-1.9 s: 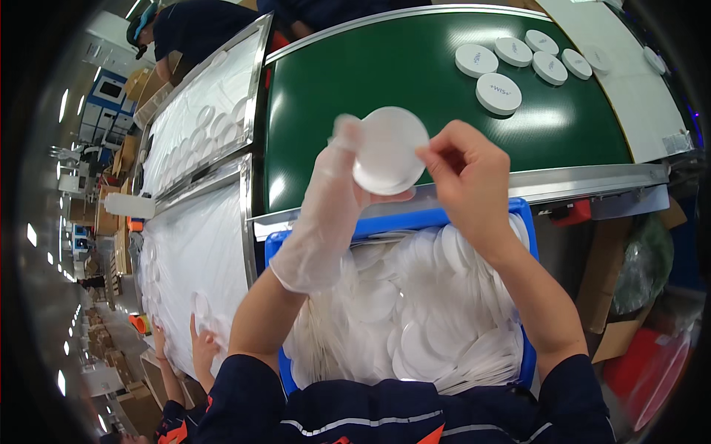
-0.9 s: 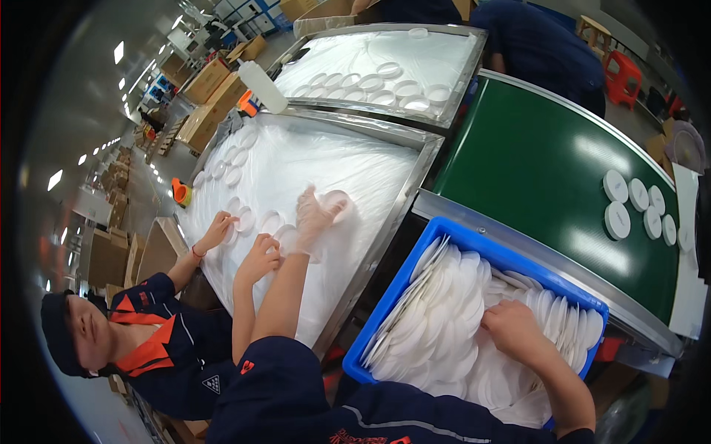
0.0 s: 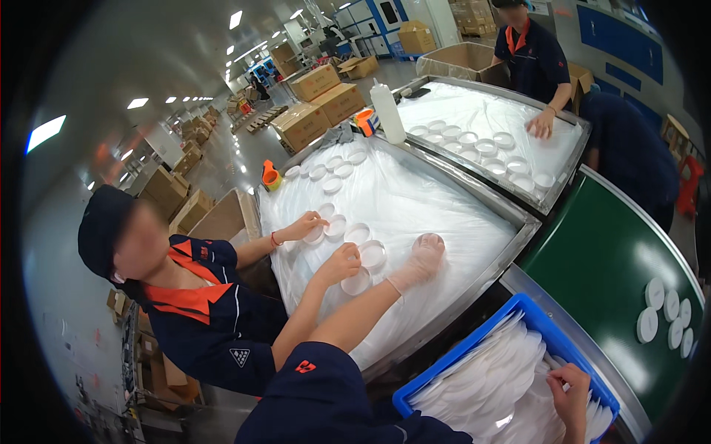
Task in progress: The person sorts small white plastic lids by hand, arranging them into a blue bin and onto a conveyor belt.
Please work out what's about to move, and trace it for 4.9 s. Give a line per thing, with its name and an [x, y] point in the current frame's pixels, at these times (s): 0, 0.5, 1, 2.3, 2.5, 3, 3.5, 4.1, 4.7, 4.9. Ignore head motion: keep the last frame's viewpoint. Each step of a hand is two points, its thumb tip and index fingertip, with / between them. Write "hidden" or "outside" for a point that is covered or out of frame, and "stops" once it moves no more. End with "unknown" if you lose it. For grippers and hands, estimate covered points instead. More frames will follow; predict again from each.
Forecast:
white plastic lid: [429, 248] [371, 235] [426, 231] [426, 231] [426, 231] [426, 231] [426, 231] [426, 231] hidden hidden
white plastic lid: [648, 324] [648, 324] [630, 315] [417, 244] [417, 244] [417, 244] [417, 244] [417, 244] hidden hidden
white plastic lid: [654, 293] [654, 293] [654, 293] [654, 293] [625, 263] [598, 324] [586, 341] [462, 221] [428, 253] [428, 253]
white plastic lid: [671, 304] [671, 304] [671, 304] [671, 304] [671, 304] [671, 304] [671, 304] [671, 304] [671, 304] [628, 262]
thin white liner disc: hidden [547, 368] [611, 339] hidden hidden hidden hidden hidden hidden hidden
thin white liner disc: hidden hidden hidden hidden hidden [605, 322] [578, 341] hidden hidden hidden
left hand: [438, 258]/[440, 247] [384, 235]/[378, 220] [628, 336]/[640, 297] [540, 246]/[545, 214] [624, 282]/[642, 244] [602, 289]/[609, 303] [584, 330]/[586, 316] [447, 223]/[450, 215] [618, 280]/[632, 239] [630, 279]/[639, 247]
right hand: [550, 381]/[552, 378] [565, 356]/[565, 356] [619, 354]/[616, 355] [536, 370]/[536, 368] [527, 367]/[525, 366] [616, 333]/[616, 340] [591, 346]/[609, 329] [552, 366]/[553, 365] [524, 349]/[529, 344] [522, 352]/[524, 350]

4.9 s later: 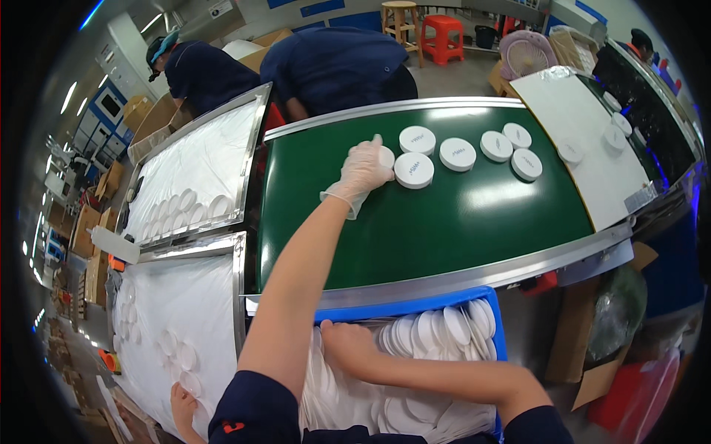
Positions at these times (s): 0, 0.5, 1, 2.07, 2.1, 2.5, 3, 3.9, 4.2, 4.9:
white plastic lid: [378, 160] [309, 296] [201, 311] [193, 329] [193, 329] [193, 329] [193, 329] hidden hidden hidden
white plastic lid: hidden hidden hidden [468, 240] [464, 239] [447, 228] [363, 335] [211, 288] [194, 321] hidden
white plastic lid: hidden hidden hidden [490, 229] [490, 229] [490, 229] [490, 229] [490, 229] [490, 229] [442, 235]
left hand: [390, 173]/[376, 139] [316, 254]/[333, 246] [200, 305]/[192, 302] [473, 252]/[468, 190] [464, 256]/[460, 196] [457, 234]/[452, 197] [373, 298]/[381, 287] [233, 278]/[227, 276] [213, 300]/[185, 293] [445, 249]/[440, 197]
right hand: [331, 341]/[333, 336] [353, 269]/[362, 263] [372, 337]/[370, 332] [358, 330]/[354, 323] [355, 327]/[349, 318] [364, 348]/[356, 346] [403, 300]/[410, 298] [393, 353]/[396, 335] [385, 368]/[385, 358] [346, 395]/[337, 378]

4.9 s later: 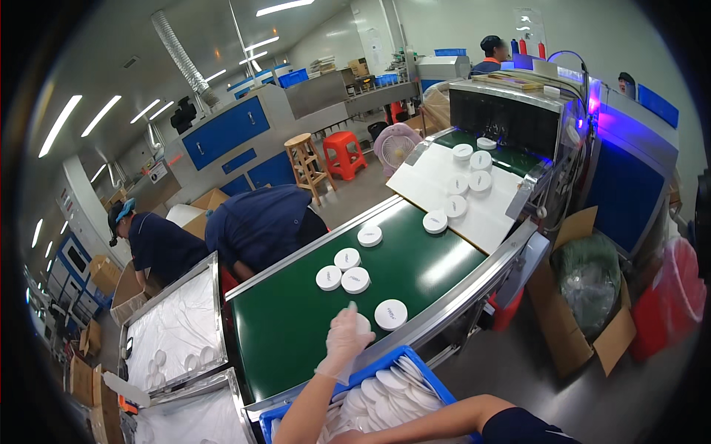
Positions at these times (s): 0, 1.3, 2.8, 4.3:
white plastic lid: [355, 327] [285, 396] [218, 430] hidden
left hand: [371, 336]/[351, 304] [285, 390]/[285, 386] [229, 432]/[227, 430] [316, 376]/[300, 361]
right hand: outside [302, 392]/[310, 389] [366, 437]/[351, 436] [375, 435]/[366, 437]

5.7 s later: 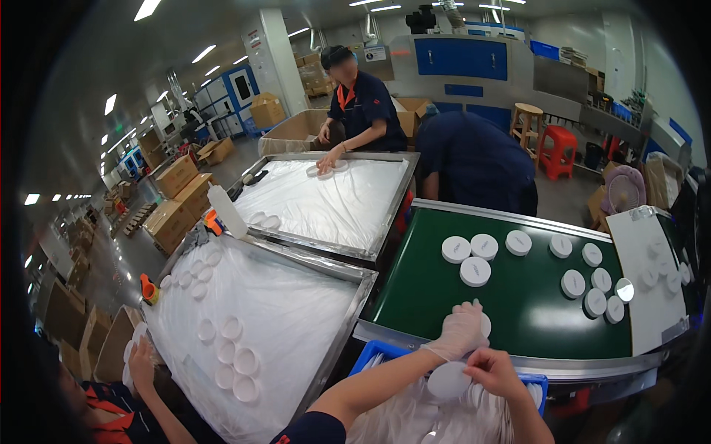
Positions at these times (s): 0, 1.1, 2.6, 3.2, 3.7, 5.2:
white plastic lid: [474, 325] [470, 355] [274, 317] stops
white plastic lid: [573, 284] [573, 284] [516, 291] [436, 317] [415, 316] [420, 320]
thin white liner disc: [449, 381] [468, 356] hidden hidden hidden hidden
left hand: [483, 342]/[473, 300] [473, 379]/[482, 364] [510, 306]/[522, 274] [414, 308]/[435, 307] [398, 306]/[420, 302] [413, 342]/[412, 340]
right hand: [463, 373]/[468, 371] [482, 357]/[491, 338] [415, 399]/[411, 390] [412, 394]/[414, 393] [437, 391]/[439, 390] [458, 359]/[456, 349]

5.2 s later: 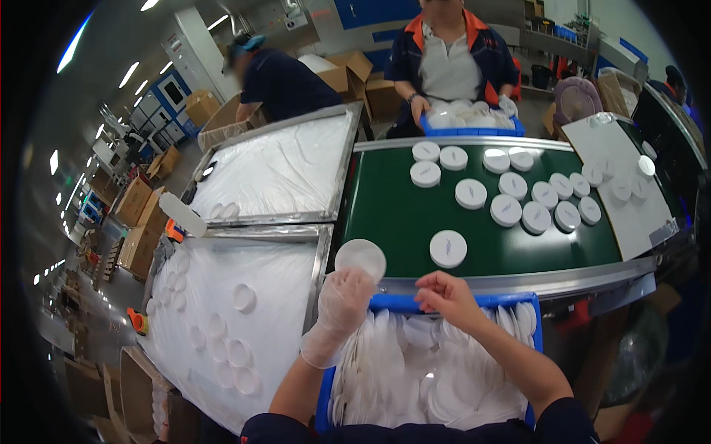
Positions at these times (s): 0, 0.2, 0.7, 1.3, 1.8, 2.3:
white plastic lid: [360, 263] [396, 296] [364, 271] [272, 285] stops
white plastic lid: [448, 249] [448, 249] [448, 249] [442, 247] [413, 282] [404, 297]
thin white liner disc: [360, 263] [393, 297] [360, 271] hidden hidden hidden
left hand: [369, 288]/[368, 286] [394, 334]/[401, 324] [365, 289]/[370, 280] [456, 265]/[439, 219] [414, 287]/[401, 257] [414, 302]/[399, 267]
right hand: [421, 295]/[418, 285] [423, 302]/[417, 274] [426, 309]/[422, 287] [411, 381]/[413, 371] [424, 370]/[425, 358] [415, 385]/[420, 367]

